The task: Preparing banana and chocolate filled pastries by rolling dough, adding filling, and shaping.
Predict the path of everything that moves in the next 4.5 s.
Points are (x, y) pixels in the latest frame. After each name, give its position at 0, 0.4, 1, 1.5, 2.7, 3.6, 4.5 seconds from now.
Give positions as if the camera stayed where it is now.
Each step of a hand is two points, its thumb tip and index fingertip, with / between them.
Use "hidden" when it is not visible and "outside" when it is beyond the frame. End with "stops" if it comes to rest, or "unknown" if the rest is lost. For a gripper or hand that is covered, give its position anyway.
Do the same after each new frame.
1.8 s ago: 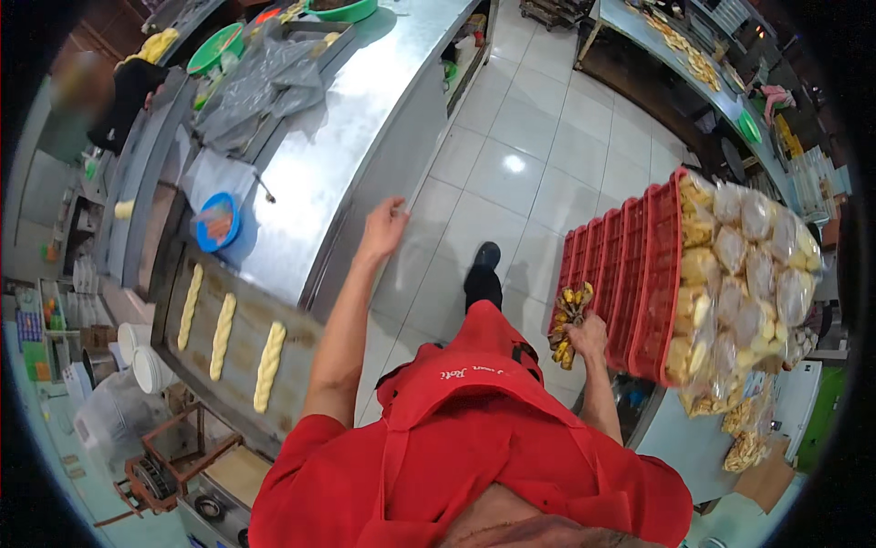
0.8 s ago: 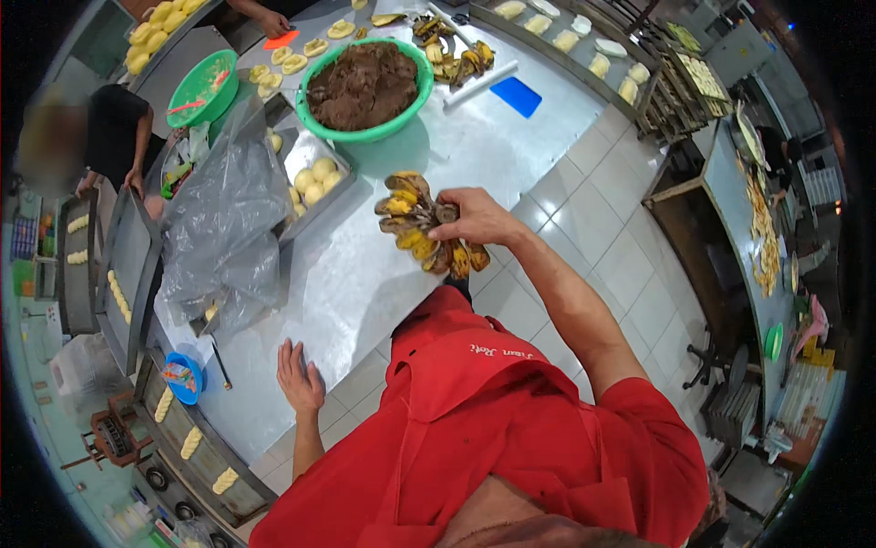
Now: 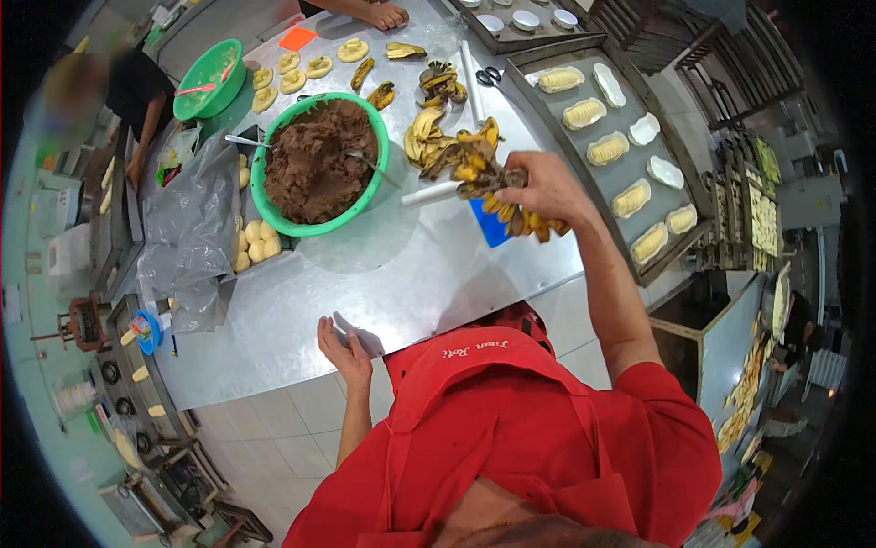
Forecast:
bunch of ripe bananas: (504, 185) (502, 112) (497, 123) stops
white rolling pin: (445, 189) (445, 189) (460, 185) (469, 217) (467, 232) (452, 320) (466, 225)
piece of yellow dough: hidden hidden hidden (255, 240) (418, 284) (419, 293) (414, 304)
left hand: (350, 334)/(331, 318) (431, 282)/(413, 258) (430, 279)/(413, 262) (259, 244)/(248, 231) (422, 291)/(407, 272) (428, 340)/(409, 310) (393, 299)/(381, 277)
right hand: (501, 196)/(509, 176) (501, 131)/(498, 118) (468, 189)/(462, 175) (484, 220)/(468, 214) (477, 240)/(475, 224) (465, 314)/(461, 298) (408, 290)/(398, 272)

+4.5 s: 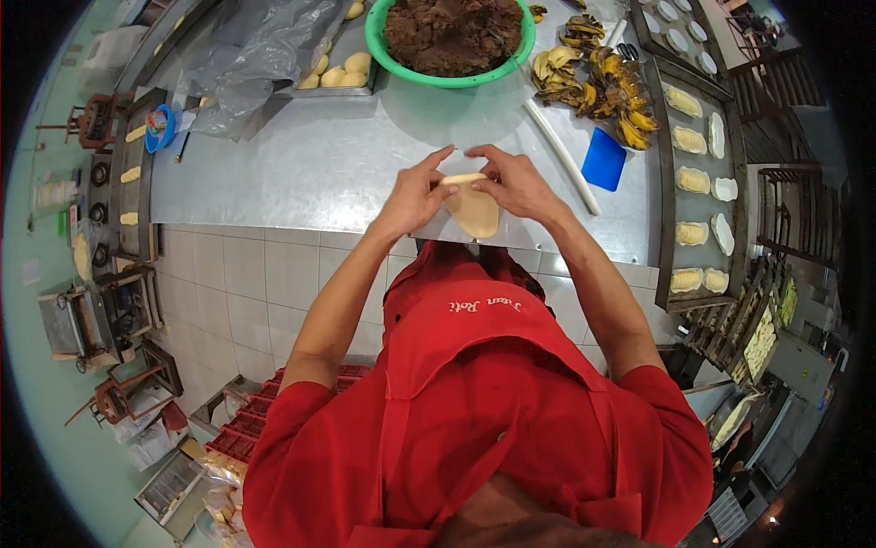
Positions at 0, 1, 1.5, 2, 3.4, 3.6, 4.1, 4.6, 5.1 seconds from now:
white rolling pin: (563, 155) (562, 152) (571, 162) (527, 188) (572, 159) (572, 159) (572, 159) (571, 156) (579, 159)
piece of yellow dough: (469, 203) (393, 162) stops
piece of yellow dough: (357, 63) (357, 63) (308, 53) (484, 189) (482, 204) (479, 204) (456, 161) stops
piece of yellow dough: (333, 77) (333, 77) (333, 77) (333, 77) (333, 77) (333, 77) (333, 77) (331, 77) (305, 37)
left hand: (454, 186)/(452, 159) (355, 113)/(351, 94) (323, 60)/(306, 50) (478, 186)/(455, 146) (473, 175)/(468, 163) (462, 180)/(463, 168) (446, 218)/(457, 190) (348, 84)/(347, 65) (308, 35)/(296, 27)
right hand: (475, 184)/(473, 162) (563, 168)/(583, 149) (576, 180)/(585, 165) (533, 199)/(535, 179) (486, 174)/(489, 156) (485, 184)/(481, 165) (471, 218)/(464, 186) (569, 180)/(591, 164) (583, 182)/(599, 166)

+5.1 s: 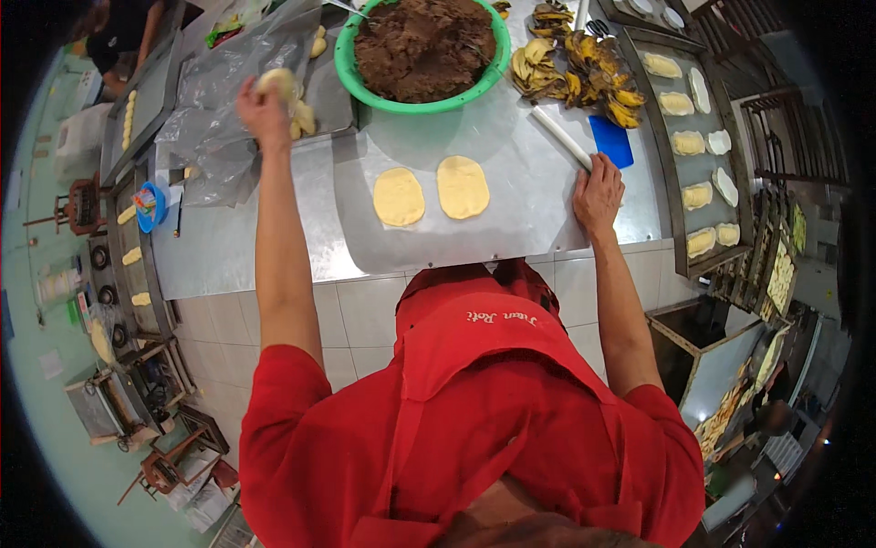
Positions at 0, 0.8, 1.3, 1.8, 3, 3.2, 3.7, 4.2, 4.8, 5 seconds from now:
white rolling pin: (575, 151) (576, 204) (569, 235) (600, 156) (586, 181) (578, 172) hidden hidden hidden hidden
piece of yellow dough: (275, 86) (546, 200) (546, 200) (544, 208) (526, 176) stops
metal spoon: (497, 70) (497, 70) (497, 70) (497, 70) (497, 70) (497, 70) (486, 55) (485, 46) (471, 83) (527, 114)
left hand: (277, 84)/(262, 77) (541, 198)/(524, 159) (541, 244)/(530, 206) (560, 207)/(552, 171) (529, 229)/(530, 195) (535, 234)/(533, 198) (441, 207)/(430, 169) (401, 218)/(378, 190) (397, 216)/(376, 190) (392, 216)/(372, 191)
right hand: (583, 172)/(595, 152) (578, 205)/(574, 190) (575, 236)/(579, 216) (590, 178)/(597, 164) (547, 222)/(541, 194) (567, 199)/(577, 166) (500, 75)/(504, 66) (509, 64)/(499, 52) (490, 91)/(486, 89) (545, 131)/(539, 121)

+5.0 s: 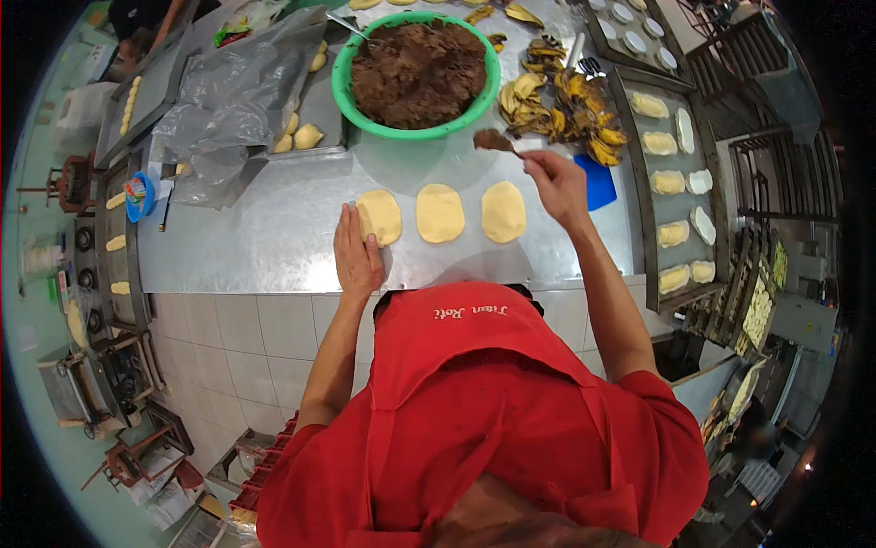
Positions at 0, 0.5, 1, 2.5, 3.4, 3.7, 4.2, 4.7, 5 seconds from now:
metal spoon: (509, 148) (516, 216) (502, 135) (454, 224) (450, 82) (452, 89) (430, 163) (395, 222) (403, 213)
right hand: (526, 165)/(522, 155) (538, 238)/(523, 218) (524, 152)/(518, 143) (482, 242)/(465, 226) (477, 96)/(462, 84) (468, 94)/(456, 85) (462, 166)/(453, 160) (430, 241)/(407, 223) (436, 224)/(424, 212)

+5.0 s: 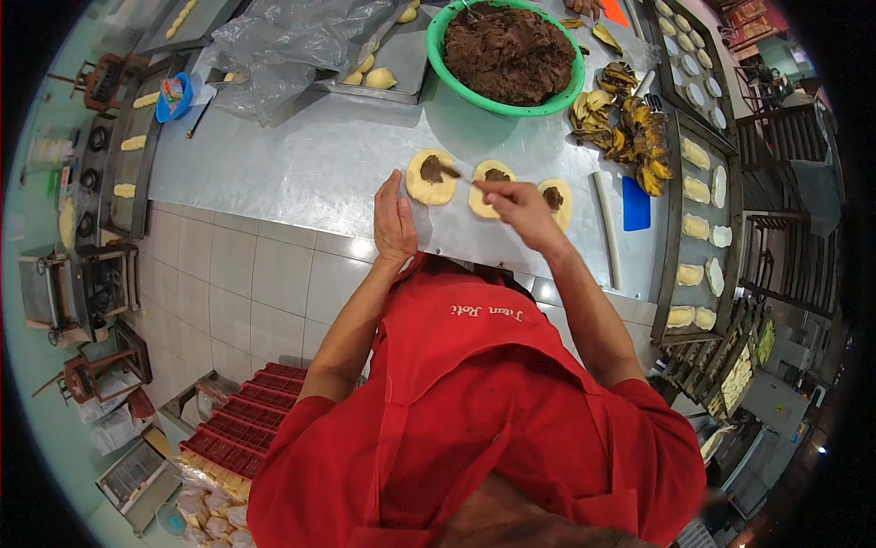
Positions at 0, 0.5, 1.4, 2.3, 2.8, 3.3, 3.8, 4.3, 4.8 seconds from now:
metal spoon: (463, 178) (531, 93) (533, 106) stops
small overripe banana: hidden hidden hidden (602, 86) (593, 111) (590, 174) (573, 197) (562, 213) (549, 206)
left hand: (403, 199)/(397, 174) (403, 200)/(400, 175) (465, 226)/(447, 202) (452, 223)/(440, 196) (462, 208)/(448, 182) (562, 193)/(560, 171) (581, 223)/(581, 197) (564, 218)/(567, 201) (559, 209)/(553, 206)
right hand: (489, 199)/(478, 185) (534, 119)/(544, 105) (596, 151)/(596, 150) (601, 92)/(610, 91) (601, 110)/(603, 105) (597, 158)/(589, 150) (590, 217)/(583, 211) (589, 221)/(576, 225) (567, 233)/(572, 228)

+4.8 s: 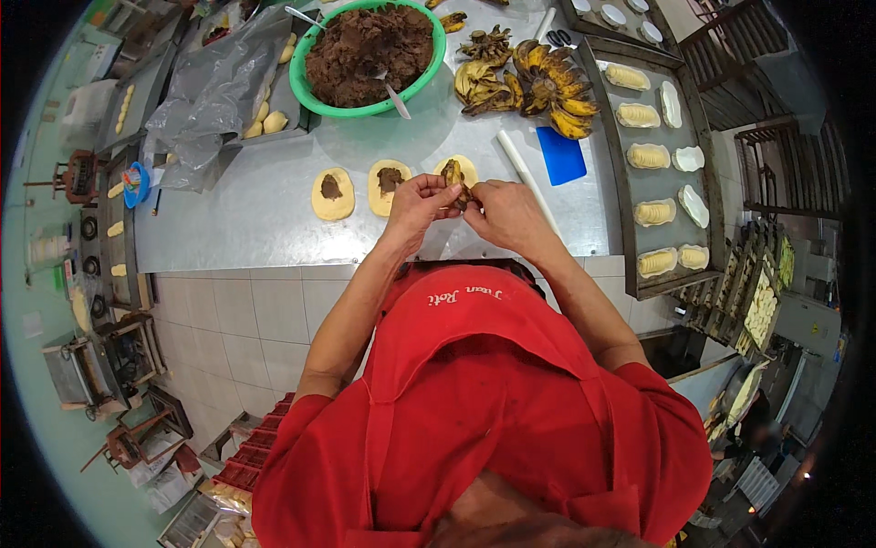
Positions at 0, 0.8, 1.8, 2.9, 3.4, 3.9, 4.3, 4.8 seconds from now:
small overripe banana: (456, 185) hidden (455, 49) stops
small yellow banana: (568, 126) (568, 126) (561, 151) (473, 160) (456, 172) (467, 192) (447, 197) (460, 180)
yellow banana peel: hidden hidden hidden hidden hidden hidden (482, 188) (512, 78)
left hand: (455, 186)/(454, 185) (429, 168)/(431, 159) (521, 118)/(551, 99) (479, 176)/(475, 170) (444, 168)/(450, 160) (464, 182)/(467, 169) (464, 201)/(468, 177) (464, 190)/(452, 173)
right hand: (469, 208)/(478, 201) (514, 83)/(503, 86) (552, 131)/(537, 156) (478, 184)/(487, 182) (474, 190)/(477, 193) (474, 192)/(474, 198) (478, 196)/(476, 198) (459, 182)/(465, 158)

